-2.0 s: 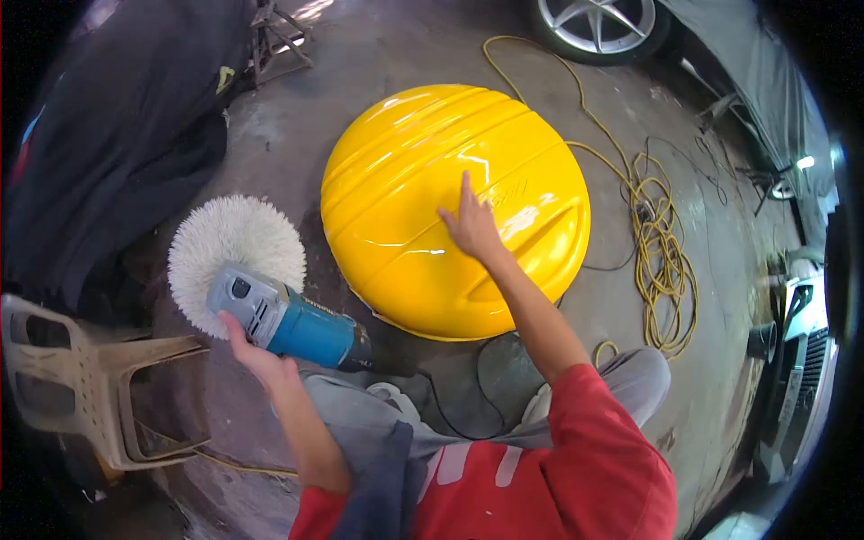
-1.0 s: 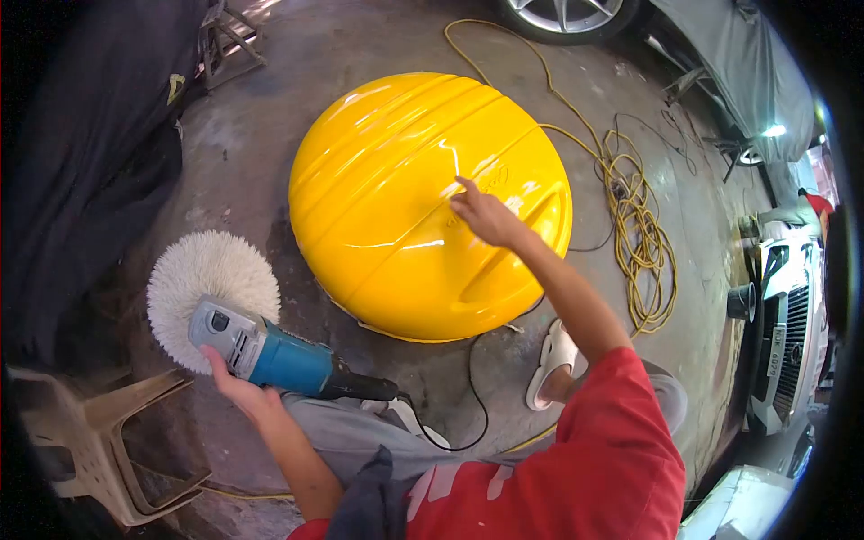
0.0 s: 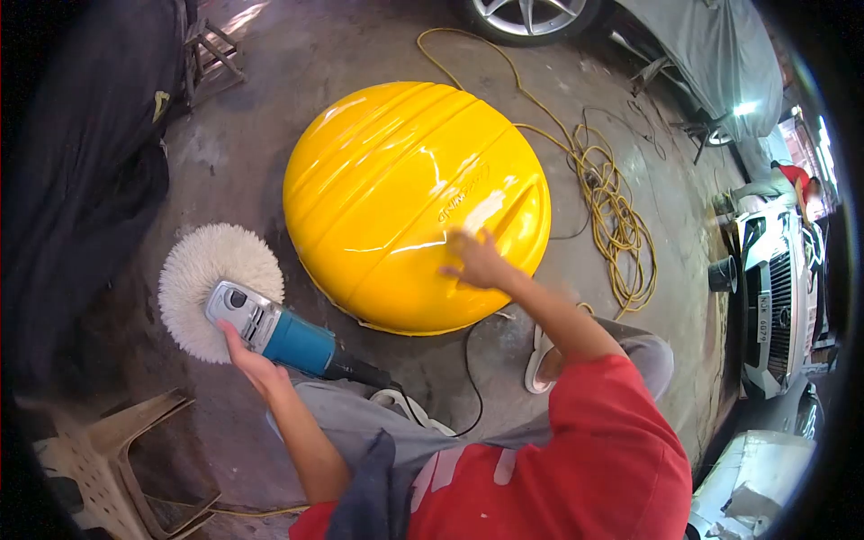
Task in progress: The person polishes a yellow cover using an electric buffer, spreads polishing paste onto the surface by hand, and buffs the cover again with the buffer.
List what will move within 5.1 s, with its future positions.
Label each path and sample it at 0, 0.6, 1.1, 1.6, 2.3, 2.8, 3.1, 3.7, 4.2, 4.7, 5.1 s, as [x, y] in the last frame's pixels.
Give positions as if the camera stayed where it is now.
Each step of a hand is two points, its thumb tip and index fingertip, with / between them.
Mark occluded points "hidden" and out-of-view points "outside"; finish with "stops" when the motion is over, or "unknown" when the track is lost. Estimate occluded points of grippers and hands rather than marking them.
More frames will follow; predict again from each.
blue electric buffer with white wool pad: [269, 331] [271, 326] [273, 326] [352, 346] [473, 212] [435, 259] [483, 211] [466, 231] [517, 191] [526, 180] [538, 173]
left hand: [217, 322]/[232, 310] [217, 319]/[234, 302] [216, 323]/[235, 306] [272, 326]/[289, 300] [483, 170]/[461, 184] [440, 211]/[426, 223] [493, 171]/[471, 178] [483, 186]/[456, 199] [532, 166]/[494, 167] [541, 156]/[503, 158] [551, 150]/[509, 152]
right hand: [445, 264]/[455, 238] [438, 235]/[452, 211] [381, 263]/[411, 236] [402, 245]/[353, 254] [456, 315]/[459, 285] [444, 357]/[443, 323] [465, 306]/[469, 281] [465, 330]/[460, 300] [505, 272]/[499, 252] [517, 256]/[506, 237] [530, 244]/[517, 230]

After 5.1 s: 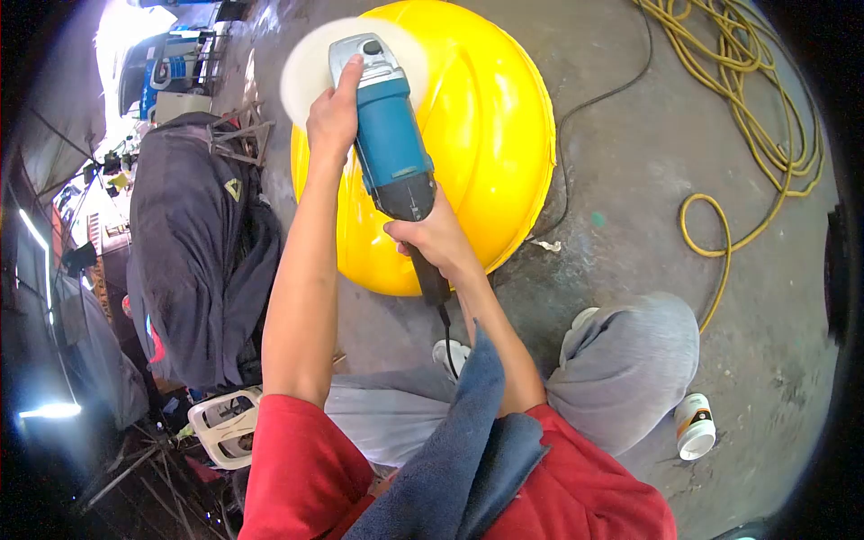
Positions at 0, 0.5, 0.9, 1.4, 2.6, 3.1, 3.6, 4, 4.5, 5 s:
blue electric buffer with white wool pad: [379, 97] [356, 182] [353, 236] [344, 249] [342, 201] [361, 203] [364, 230] [351, 274] [366, 253] [366, 275]
left hand: [355, 60]/[356, 92] [327, 160]/[337, 165] [325, 216]/[331, 212] [320, 230]/[324, 229] [321, 179]/[326, 190] [335, 180]/[340, 188] [331, 214]/[336, 212] [322, 256]/[327, 253] [337, 240]/[341, 238] [334, 267]/[338, 264]
right hand: [389, 227]/[409, 188] [379, 302]/[400, 257] [375, 336]/[393, 292] [372, 342]/[387, 296] [372, 305]/[383, 262] [378, 309]/[392, 267] [380, 331]/[397, 288] [383, 357]/[397, 313] [391, 351]/[407, 301] [401, 363]/[412, 316]

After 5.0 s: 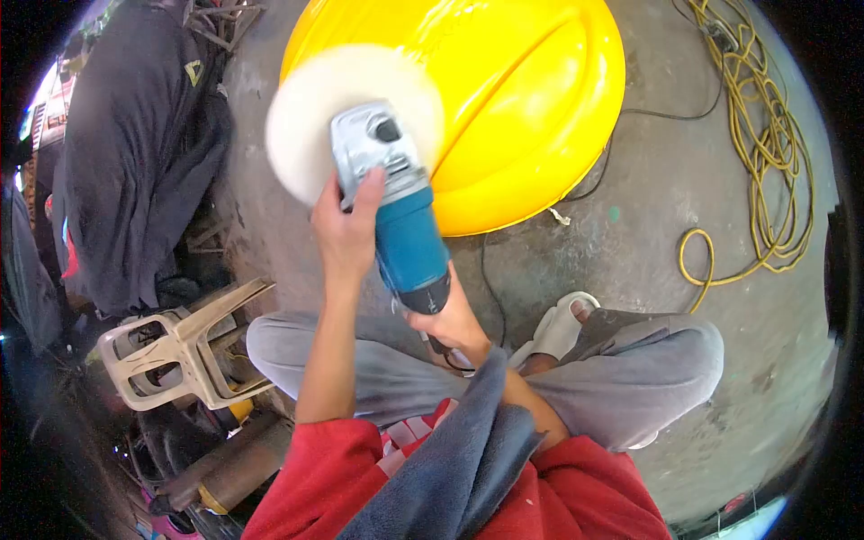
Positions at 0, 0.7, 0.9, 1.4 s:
blue electric buffer with white wool pad: [391, 196] [371, 224] [402, 191] [372, 220]
left hand: [370, 174]/[360, 172] [353, 207]/[342, 197] [400, 173]/[376, 160] [367, 203]/[346, 188]
right hand: [404, 316]/[421, 259] [390, 328]/[405, 275] [386, 309]/[411, 258] [382, 324]/[403, 270]

